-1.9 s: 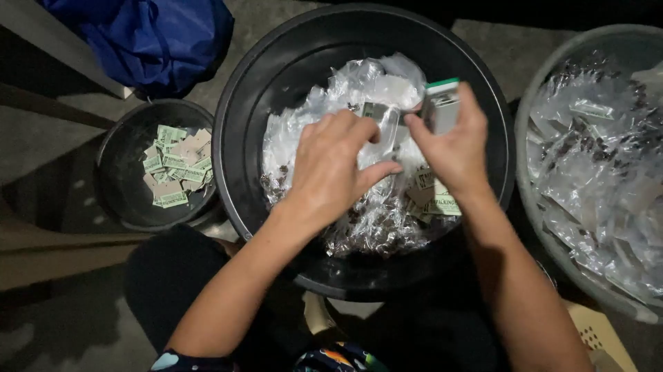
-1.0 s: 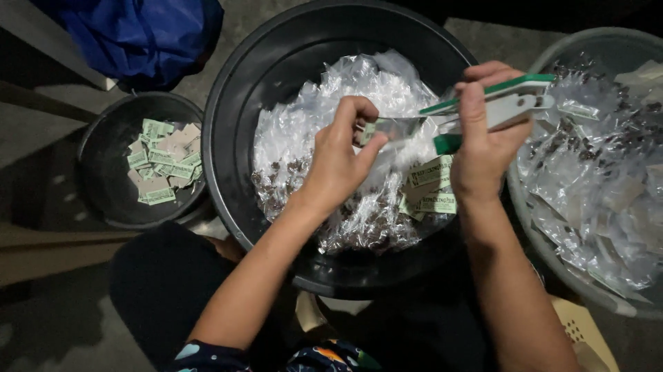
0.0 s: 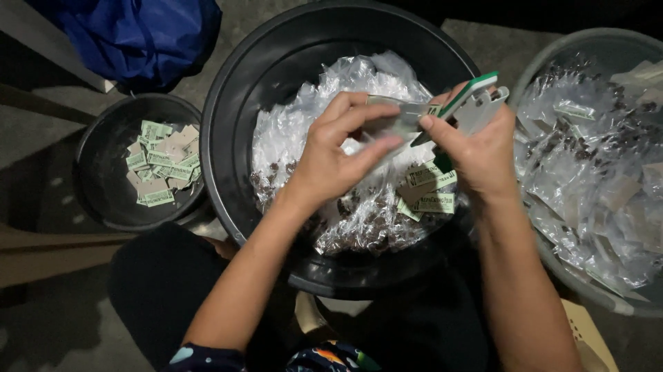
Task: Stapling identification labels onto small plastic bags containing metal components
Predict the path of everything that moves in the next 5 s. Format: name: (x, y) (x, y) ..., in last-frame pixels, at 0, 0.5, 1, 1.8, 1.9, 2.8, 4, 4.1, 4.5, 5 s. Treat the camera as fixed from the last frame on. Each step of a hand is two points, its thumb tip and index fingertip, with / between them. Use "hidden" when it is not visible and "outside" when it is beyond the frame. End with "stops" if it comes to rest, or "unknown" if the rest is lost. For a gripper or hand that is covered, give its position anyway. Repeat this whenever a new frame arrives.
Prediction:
green and white stapler: (468, 110) (462, 102) (444, 104) (419, 110) (419, 110) (512, 115) (506, 123) (512, 124) (505, 120) (485, 114)
clear bags of parts with green label: (392, 139) (403, 151) (396, 165) (397, 171) (398, 174) (431, 123) (425, 131) (429, 130) (424, 128) (406, 131)
small clear bag of parts: hidden hidden hidden hidden hidden hidden (307, 127) (307, 117) (322, 112) (356, 99)
left hand: (405, 142)/(400, 110) (390, 139)/(393, 135) (392, 153)/(386, 144) (394, 160)/(387, 151) (396, 162)/(388, 154) (279, 62)/(280, 58) (299, 104)/(302, 109) (305, 91)/(307, 101) (325, 60)/(334, 49) (355, 47)/(361, 22)
right hand: (423, 121)/(440, 111) (460, 80)/(455, 77) (436, 74)/(436, 94) (403, 84)/(408, 111) (403, 83)/(409, 114) (478, 120)/(506, 101) (469, 131)/(490, 118) (471, 129)/(493, 113) (466, 124)/(491, 108) (443, 123)/(474, 104)

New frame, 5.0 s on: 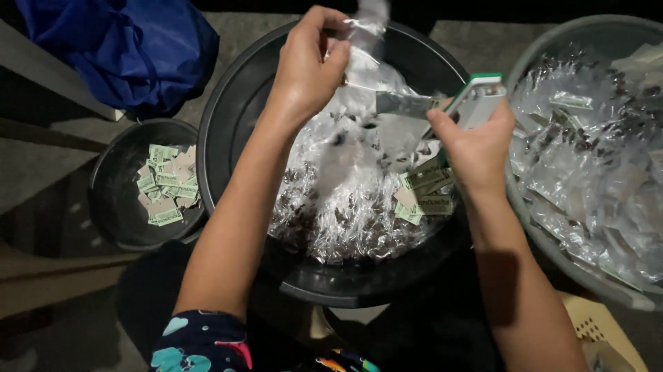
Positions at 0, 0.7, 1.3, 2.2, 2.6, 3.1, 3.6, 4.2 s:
green and white stapler: (473, 103) (465, 106) (449, 102) (454, 108) (463, 95) (448, 89) (437, 100) (450, 121)
clear bags of parts with green label: (399, 126) (394, 129) (396, 130) (387, 147) (409, 143) (400, 152) (405, 166) (383, 142)
small clear bag of parts: (347, 98) (355, 110) (389, 121) (380, 155) hidden hidden hidden hidden
left hand: (341, 49)/(345, 26) (355, 47)/(354, 37) (392, 86)/(387, 82) (384, 125)/(398, 111) (405, 135)/(406, 123) (389, 145)/(385, 135) (399, 151)/(399, 144) (384, 124)/(363, 108)
right hand: (434, 116)/(462, 94) (427, 119)/(450, 98) (408, 114)/(429, 97) (413, 124)/(433, 106) (460, 72)/(444, 80) (440, 65)/(436, 95) (425, 76)/(425, 100) (408, 132)/(431, 111)

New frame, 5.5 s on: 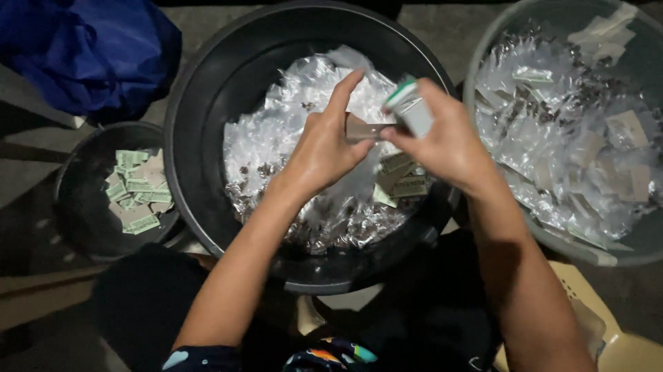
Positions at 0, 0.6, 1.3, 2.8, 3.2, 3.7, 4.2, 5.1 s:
green and white stapler: (411, 107) (494, 136) (559, 159) (377, 113) (418, 104) (418, 124) (430, 107) (443, 96)
clear bags of parts with green label: (363, 153) (613, 160) hidden hidden hidden hidden hidden hidden
clear bags of parts with green label: hidden hidden (377, 140) (327, 130) (341, 116) (343, 140) (351, 157) (371, 123)
left hand: (365, 148)/(360, 69) (389, 176)/(389, 154) (394, 149)/(383, 137) (306, 93)/(284, 90) (340, 129)/(299, 73) (354, 179)/(345, 136) (353, 156)/(346, 149) (287, 67)/(289, 64)
right hand: (387, 139)/(392, 107) outside (547, 174)/(565, 159) (356, 129)/(367, 109) (373, 118)/(393, 91) (382, 144)/(399, 118) (416, 88)/(420, 80) (409, 110)/(433, 82)

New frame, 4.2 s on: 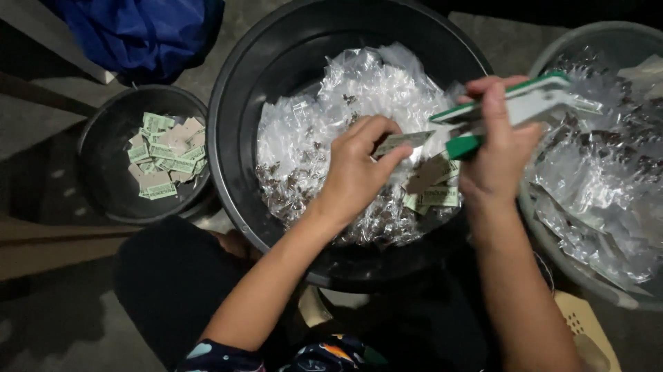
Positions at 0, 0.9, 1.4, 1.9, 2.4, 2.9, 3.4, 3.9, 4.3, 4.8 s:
green and white stapler: (502, 111) (508, 103) (510, 113) (430, 99) (485, 89) (471, 109) (485, 113) (458, 96) (466, 99) (503, 97)
clear bags of parts with green label: (406, 150) (424, 120) (431, 124) (385, 122) (398, 124) (398, 138) (402, 130) (403, 152) (411, 149) (430, 98)
small clear bag of parts: hidden hidden (308, 122) (360, 127) (378, 137) (385, 149) hidden hidden hidden hidden
left hand: (409, 149)/(404, 140) (344, 50)/(345, 47) (310, 96)/(300, 105) (378, 99)/(361, 84) (395, 104)/(395, 66) (391, 117)/(395, 66) (402, 159)/(400, 113) (405, 143)/(399, 133) (394, 142)/(402, 132) (300, 85)/(294, 88)
right hand: (492, 89)/(497, 81) (469, 112)/(499, 87) (470, 121)/(485, 105) (391, 107)/(414, 93) (431, 108)/(445, 92) (421, 130)/(433, 113) (434, 124)/(458, 107) (458, 69)/(449, 94) (466, 73)/(462, 80) (469, 103)/(506, 80)

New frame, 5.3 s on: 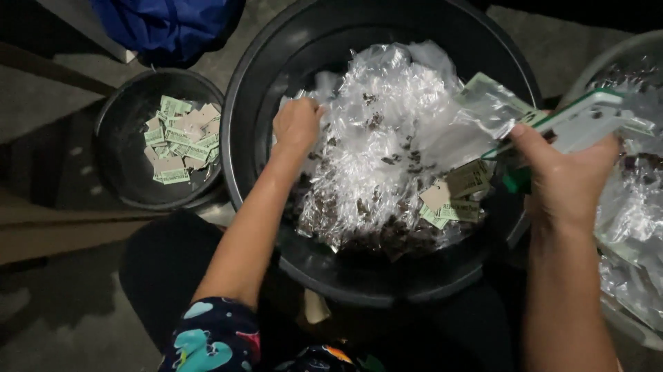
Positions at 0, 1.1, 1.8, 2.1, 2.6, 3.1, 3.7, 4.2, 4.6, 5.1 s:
green and white stapler: (568, 126) (544, 127) (532, 136) (541, 128) (523, 118) (519, 118) (516, 121) (504, 121) (502, 122) (502, 142)
clear bags of parts with green label: (474, 122) (452, 160) (441, 157) (433, 153) (452, 178) (442, 181) (444, 175) (442, 184) (449, 188) (431, 153)
small clear bag of parts: (314, 139) (437, 183) (430, 168) hidden hidden hidden hidden hidden hidden hidden
left hand: (320, 114)/(311, 118) (471, 141)/(499, 123) (452, 137)/(469, 129) (452, 141)/(440, 116) (453, 172)/(465, 150) (444, 164)/(442, 156) (442, 159)/(442, 151) (445, 171)/(441, 148) (455, 176)/(452, 153) (438, 138)/(419, 102)
right hand: (520, 129)/(568, 111) (477, 135)/(508, 101) (470, 142)/(511, 128) (483, 117)/(504, 118) (522, 88)/(504, 115) (508, 94)/(499, 117) (526, 89)/(504, 110) (487, 88)/(486, 125) (487, 89)/(489, 123) (453, 150)/(479, 137)

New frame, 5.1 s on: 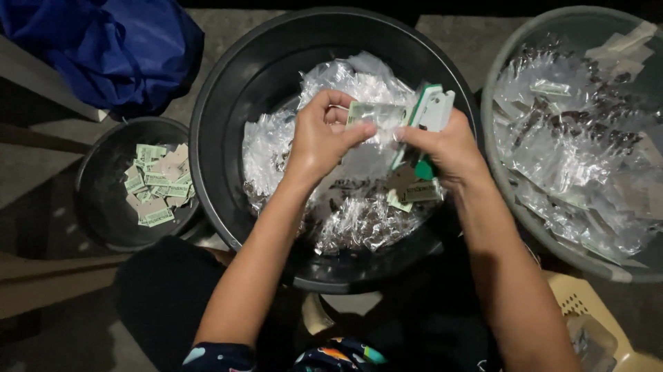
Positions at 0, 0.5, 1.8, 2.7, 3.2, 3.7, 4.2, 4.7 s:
green and white stapler: (427, 120) (399, 130) (418, 133) (621, 81) (567, 87) (513, 94) (458, 101) (434, 118)
clear bags of parts with green label: (371, 143) (369, 151) (365, 149) (515, 127) outside hidden hidden hidden
left hand: (372, 128)/(350, 101) (356, 146)/(357, 139) (387, 164)/(338, 50) (368, 219)/(370, 208) (340, 218)/(341, 205) (387, 174)/(386, 161) (400, 179)/(396, 167) (385, 168)/(378, 173)
right hand: (388, 135)/(409, 120) (381, 135)/(394, 118) (386, 134)/(399, 124) (555, 105)/(584, 69) outside (597, 96)/(593, 101) (427, 116)/(435, 100) (414, 141)/(419, 116)

